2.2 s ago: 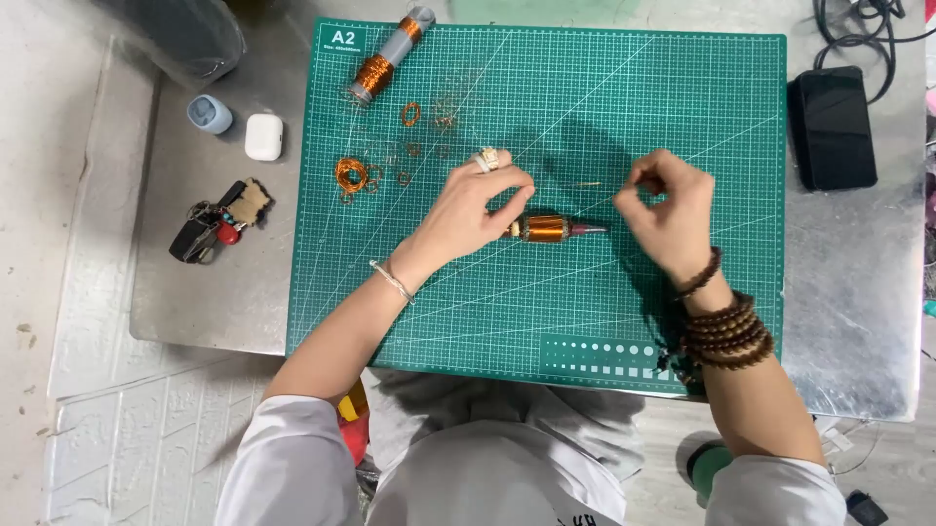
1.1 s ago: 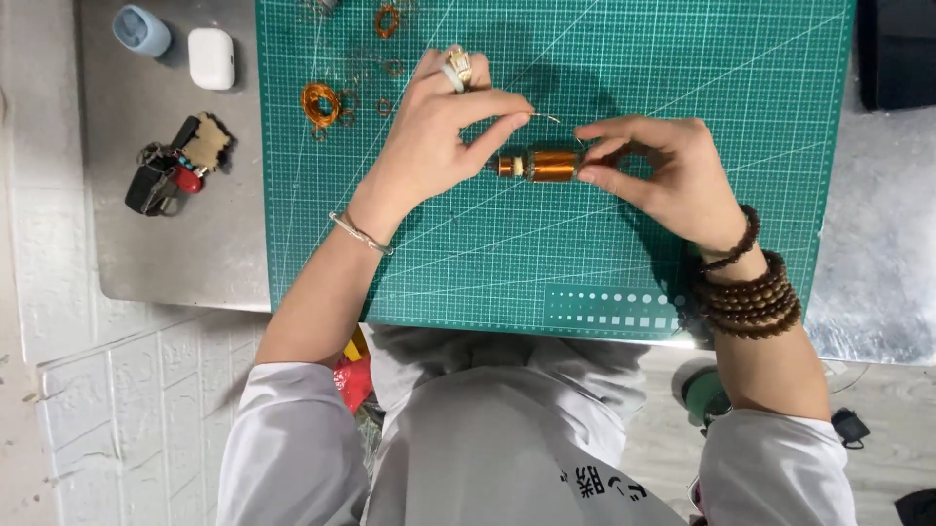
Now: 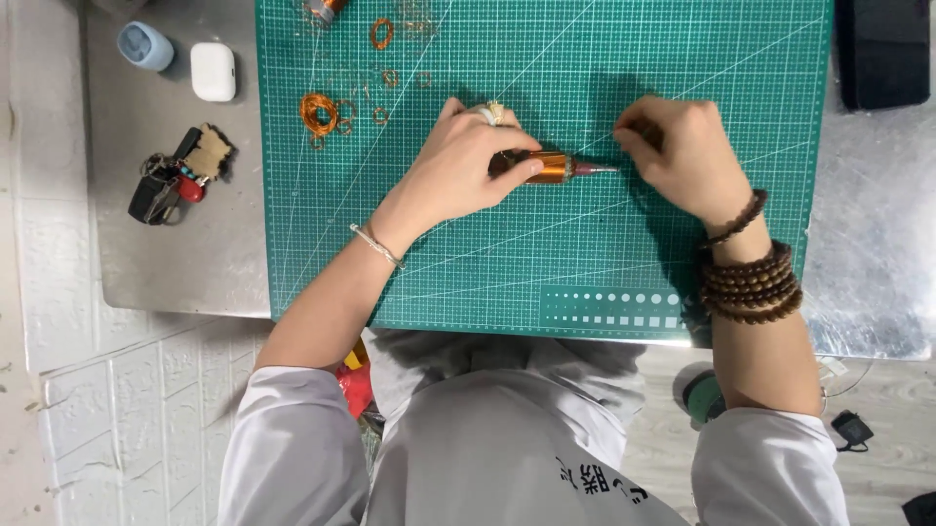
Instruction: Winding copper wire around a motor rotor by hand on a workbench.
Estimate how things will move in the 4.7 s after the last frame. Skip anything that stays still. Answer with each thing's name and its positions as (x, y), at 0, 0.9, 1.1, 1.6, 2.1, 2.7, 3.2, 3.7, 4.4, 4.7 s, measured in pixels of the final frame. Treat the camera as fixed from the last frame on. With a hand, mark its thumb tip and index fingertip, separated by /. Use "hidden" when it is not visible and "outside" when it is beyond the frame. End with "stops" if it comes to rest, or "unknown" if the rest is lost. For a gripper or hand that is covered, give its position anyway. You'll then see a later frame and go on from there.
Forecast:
thin copper wire strand: (578, 140) (578, 112) (569, 105) (568, 91) (603, 139) (586, 161) (569, 155) stops
left hand: (541, 165)/(540, 152) (499, 117)/(485, 138) (496, 110)/(475, 139) (484, 109)/(485, 118) (540, 128)/(543, 69) (553, 157)/(554, 162) stops
right hand: (621, 129)/(618, 135) (654, 108)/(647, 119) (667, 96)/(667, 115) (706, 75)/(706, 93) (616, 134)/(611, 139) (612, 150)/(614, 154) (571, 159)/(564, 152) (568, 164)/(567, 161) (586, 152)/(577, 126) (567, 161)/(565, 155)

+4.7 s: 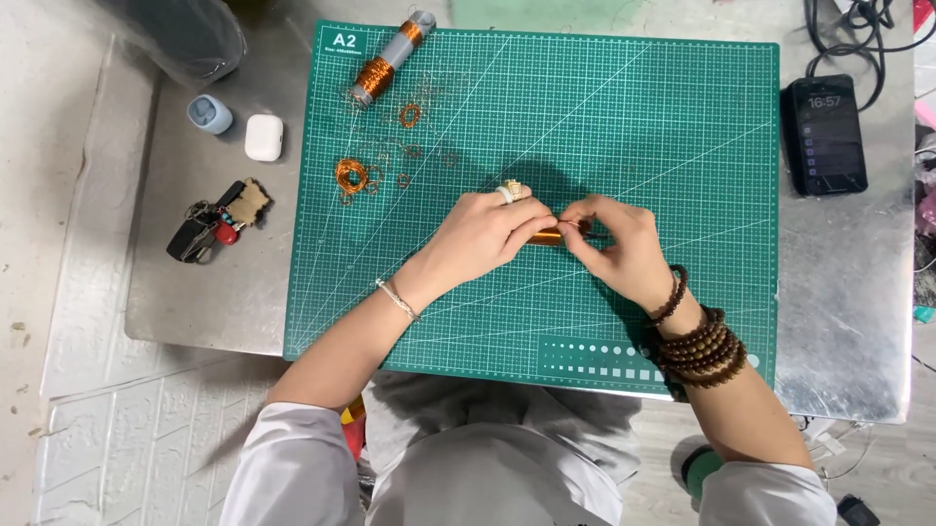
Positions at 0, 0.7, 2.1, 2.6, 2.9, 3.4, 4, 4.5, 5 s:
copper-wound motor rotor: (543, 234) (543, 235) (544, 232) (543, 232) (548, 231) (565, 220) stops
left hand: (548, 220)/(546, 225) (547, 221)/(548, 229) (542, 218)/(541, 227) (525, 197)/(528, 201) (523, 196)/(527, 199) (525, 214)/(525, 215) (517, 222)/(520, 223) stops
right hand: (561, 226)/(559, 221) (586, 224)/(588, 231) (589, 217)/(580, 220) (556, 242)/(561, 198) (544, 245)/(549, 220) (574, 239)/(571, 195) (573, 236)/(568, 207) stops

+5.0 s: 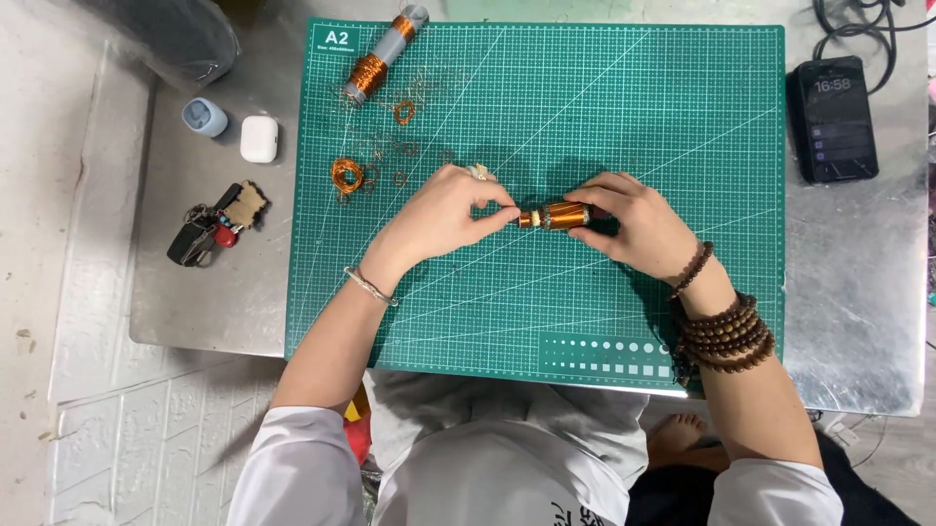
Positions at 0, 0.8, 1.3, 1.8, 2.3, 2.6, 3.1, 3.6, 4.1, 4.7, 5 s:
left hand: (513, 218)/(515, 216) (511, 219)/(512, 215) (515, 217)/(514, 213) (515, 220)/(518, 218) (521, 208)/(518, 211) (520, 202)/(512, 200) (518, 211)/(518, 209) (527, 209)/(524, 212) stops

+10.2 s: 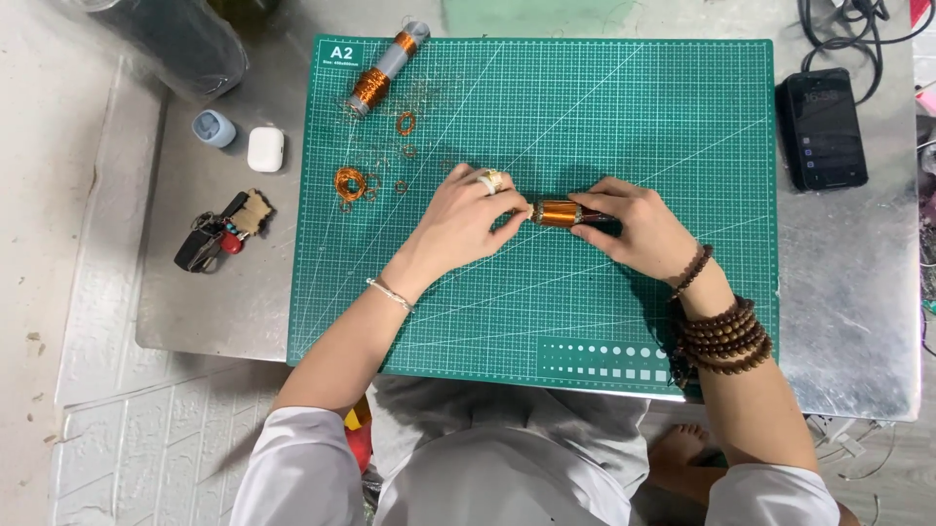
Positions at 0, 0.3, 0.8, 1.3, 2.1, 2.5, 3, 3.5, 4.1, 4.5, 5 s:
copper-wound motor rotor: (559, 213) (559, 213) (559, 212) (559, 213) (558, 212) (561, 212) (559, 210) (551, 212) (577, 210) (607, 199) (608, 199)
thin copper wire strand: hidden hidden hidden hidden (676, 186) hidden hidden hidden hidden (529, 191) (541, 193)
left hand: (522, 214)/(521, 215) (532, 213)/(530, 217) (533, 213)/(529, 213) (531, 214)/(530, 215) (532, 214)/(530, 211) (536, 215)/(533, 212) (504, 205)/(502, 209) (517, 211)/(516, 216) (509, 209)/(500, 221) (491, 196)/(484, 197) (544, 202)/(545, 192)
right hand: (579, 230)/(570, 203) (580, 229)/(570, 203) (577, 228)/(572, 204) (587, 219)/(591, 216) (748, 173)/(743, 171) (628, 208)/(618, 171) (593, 216)/(593, 214) (583, 217)/(585, 223) (616, 197)/(622, 212) (655, 185)/(658, 197) (653, 193)/(656, 196)

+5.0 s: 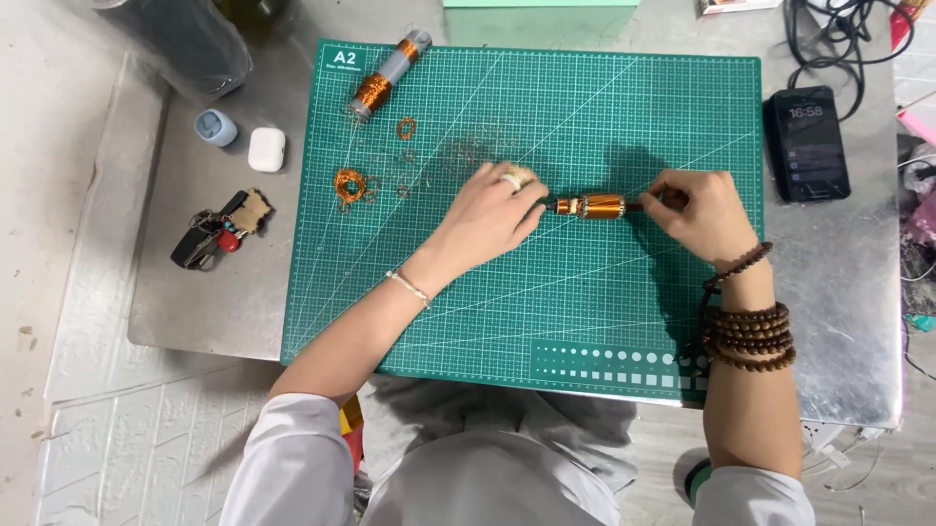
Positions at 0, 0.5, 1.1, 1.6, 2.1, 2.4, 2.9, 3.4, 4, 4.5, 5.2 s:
copper-wound motor rotor: (603, 206) (603, 206) (603, 206) (604, 203) (604, 199) (621, 196) (631, 192) (639, 188) (639, 188) (617, 180) (586, 185)
thin copper wire strand: (538, 198) (551, 200) (536, 192) (525, 186) (523, 174) (533, 173) (530, 165) (530, 158) (620, 174) (691, 186) hidden
left hand: (542, 207)/(543, 197) (543, 205)/(540, 209) (528, 204)/(530, 203) (480, 179)/(480, 179) (447, 156)/(445, 156) (439, 151)/(440, 147) (422, 142)/(419, 138) (404, 134)/(401, 133) (540, 181)/(549, 154) (606, 194)/(616, 164) (575, 199)/(586, 161)
right hand: (647, 201)/(649, 204) (645, 202)/(648, 205) (642, 199)/(648, 206) (647, 197)/(651, 205) (655, 196)/(657, 202) (676, 189)/(682, 202) (689, 187)/(696, 201) (699, 181)/(708, 198) (704, 184)/(709, 200) (714, 183)/(708, 185) (756, 194)/(754, 200)

